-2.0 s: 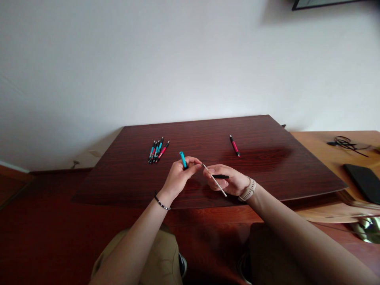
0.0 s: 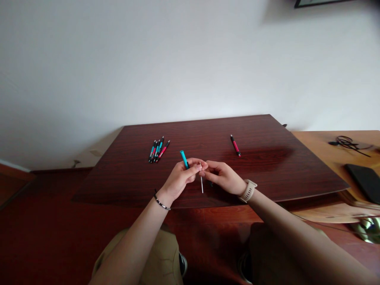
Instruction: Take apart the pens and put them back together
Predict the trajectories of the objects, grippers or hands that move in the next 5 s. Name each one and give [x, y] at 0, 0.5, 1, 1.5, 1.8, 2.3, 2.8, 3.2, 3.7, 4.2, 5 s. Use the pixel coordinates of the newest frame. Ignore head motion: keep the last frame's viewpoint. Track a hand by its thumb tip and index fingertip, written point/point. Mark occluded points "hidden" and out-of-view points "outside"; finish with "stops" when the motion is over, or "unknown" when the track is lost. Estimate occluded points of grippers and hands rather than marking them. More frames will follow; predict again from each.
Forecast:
teal pen barrel: [185, 160] [194, 162] [201, 168] stops
white ink refill: [202, 180] [209, 161] [215, 155] [208, 160] [210, 160] stops
black pen grip section: [216, 176] [216, 169] [222, 164] [213, 173] [214, 173] [214, 173] [214, 173] [213, 173] [217, 170] stops
left hand: [202, 167]/[205, 166] [200, 164]/[200, 169] [204, 171]/[203, 177] [208, 169]/[210, 175] [208, 170]/[210, 176] [208, 170]/[209, 176] stops
right hand: [200, 175]/[199, 175] [211, 159]/[211, 161] [221, 152]/[220, 153] [208, 164]/[206, 164] [209, 164]/[206, 164] [208, 164]/[206, 165] [208, 164]/[207, 166] [207, 166]/[204, 162] [213, 160]/[210, 160] [212, 160]/[209, 160] [212, 159]/[208, 155]

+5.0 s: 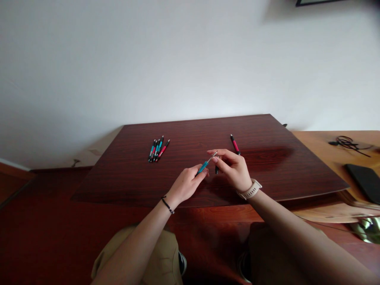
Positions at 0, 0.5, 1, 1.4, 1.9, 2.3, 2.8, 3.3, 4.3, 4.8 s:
teal pen barrel: [202, 168] [204, 169] [203, 170] [205, 170] [205, 169] [205, 162] [202, 159] [203, 160] [205, 157] [206, 156]
black pen grip section: [217, 169] [227, 151] [229, 151] [218, 159] [215, 160] hidden hidden hidden hidden hidden
left hand: [207, 170]/[207, 178] [208, 172]/[207, 179] [207, 172]/[206, 180] [209, 173]/[207, 179] [208, 172]/[208, 179] [200, 163]/[204, 169] [201, 163]/[201, 161] [199, 162]/[198, 166] [192, 155]/[194, 167] [193, 156]/[193, 164]
right hand: [212, 159]/[209, 154] [229, 145]/[231, 139] [228, 146]/[233, 137] [215, 158]/[220, 142] [213, 159]/[213, 150] [216, 152]/[210, 156] [216, 151]/[208, 153] [216, 152]/[209, 154] [219, 149]/[209, 153] [220, 148]/[210, 153]

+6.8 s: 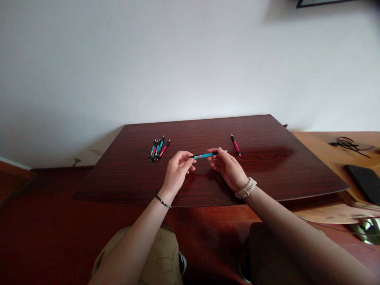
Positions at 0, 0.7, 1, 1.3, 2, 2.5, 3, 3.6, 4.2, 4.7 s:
left hand: [194, 159]/[193, 157] [194, 160]/[195, 159] [194, 158]/[195, 159] [195, 157]/[196, 162] [195, 158]/[193, 154] [188, 154]/[192, 154] stops

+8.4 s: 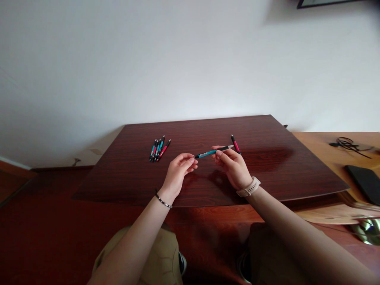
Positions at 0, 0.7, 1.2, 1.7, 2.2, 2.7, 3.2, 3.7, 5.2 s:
teal pen barrel: [210, 153] [224, 144] [243, 143] [240, 145] [240, 145] [235, 145] stops
left hand: [195, 160]/[194, 158] [204, 166]/[204, 170] [201, 168]/[202, 172] [201, 168]/[201, 171] [194, 167]/[194, 170] [191, 166]/[191, 169] [191, 166]/[191, 169] [193, 166]/[193, 169] [178, 160]/[181, 159]
right hand: [217, 152]/[213, 148] [222, 147]/[220, 141] [243, 145]/[243, 141] [243, 145]/[242, 143] [243, 156]/[239, 147] [238, 155]/[236, 147] [238, 155]/[235, 145] [232, 157]/[229, 144] [236, 151]/[231, 141]

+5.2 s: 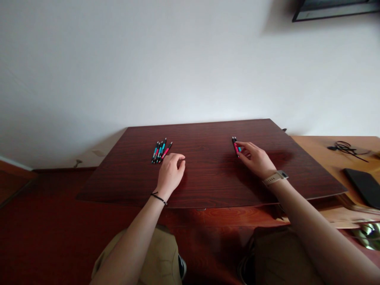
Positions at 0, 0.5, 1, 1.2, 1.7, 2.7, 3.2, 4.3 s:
red and black pen: [166, 151] [166, 151] [178, 153] [186, 154] [208, 156] [210, 159] [208, 161] [207, 158]
left hand: [183, 161]/[186, 160] [167, 159]/[166, 155] [169, 160]/[171, 159] [175, 160]/[177, 158] [193, 162]/[194, 160] [194, 160]/[195, 160] [194, 160]/[194, 162] [190, 157]/[190, 159]
right hand: [239, 153]/[234, 143] [224, 165]/[217, 152] [221, 167]/[213, 158] [221, 166]/[213, 160] [221, 159]/[219, 154] [223, 154]/[226, 166] [220, 157]/[224, 166] [219, 160]/[222, 160]

